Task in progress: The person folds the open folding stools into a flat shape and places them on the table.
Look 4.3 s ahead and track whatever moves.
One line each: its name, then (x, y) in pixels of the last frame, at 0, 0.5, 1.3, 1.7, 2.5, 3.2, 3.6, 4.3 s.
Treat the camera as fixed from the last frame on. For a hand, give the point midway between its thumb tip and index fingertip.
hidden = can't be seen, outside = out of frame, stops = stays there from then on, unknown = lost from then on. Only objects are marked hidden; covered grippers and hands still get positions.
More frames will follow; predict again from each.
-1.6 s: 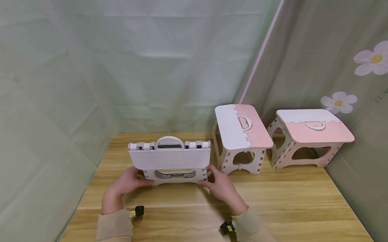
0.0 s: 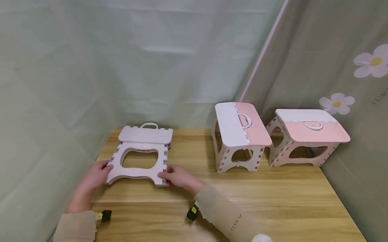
grey and white folding stool: (142, 148) (133, 149) (129, 148) stops
left hand: (103, 162) (94, 162) (93, 165) (94, 162) (131, 148) (150, 146) (152, 143) (156, 143)
right hand: (154, 177) (145, 175) (141, 175) (142, 171) (215, 160) (250, 157) (260, 151) (249, 151)

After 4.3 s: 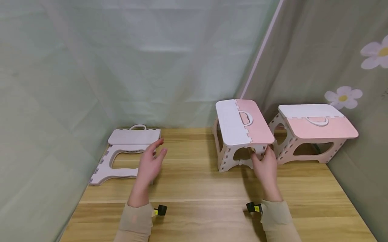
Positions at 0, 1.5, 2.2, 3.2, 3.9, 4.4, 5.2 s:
pink and white folding stool: (243, 133) (242, 134) (235, 137) (218, 147) (209, 153) (208, 153) (205, 152)
left hand: (157, 143) (158, 144) (161, 145) (170, 151) (172, 153) (174, 153) (171, 154)
right hand: (251, 150) (252, 151) (247, 151) (237, 152) (230, 154) (231, 152) (235, 158)

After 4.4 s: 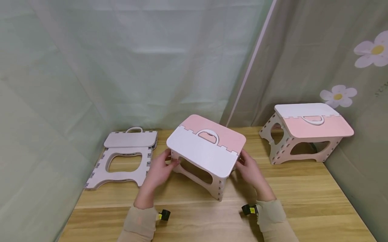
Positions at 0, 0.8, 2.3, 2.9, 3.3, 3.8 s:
pink and white folding stool: (206, 155) (203, 153) (211, 144) stops
left hand: (171, 155) (168, 156) (181, 166) stops
right hand: (228, 153) (232, 158) (225, 163) stops

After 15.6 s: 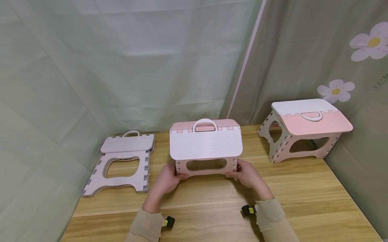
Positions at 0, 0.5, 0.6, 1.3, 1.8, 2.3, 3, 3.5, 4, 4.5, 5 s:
right hand: (221, 171) (221, 171) (221, 171) (221, 171) (220, 171) (220, 171) (220, 172) (221, 172) (228, 164) (224, 166) (224, 166)

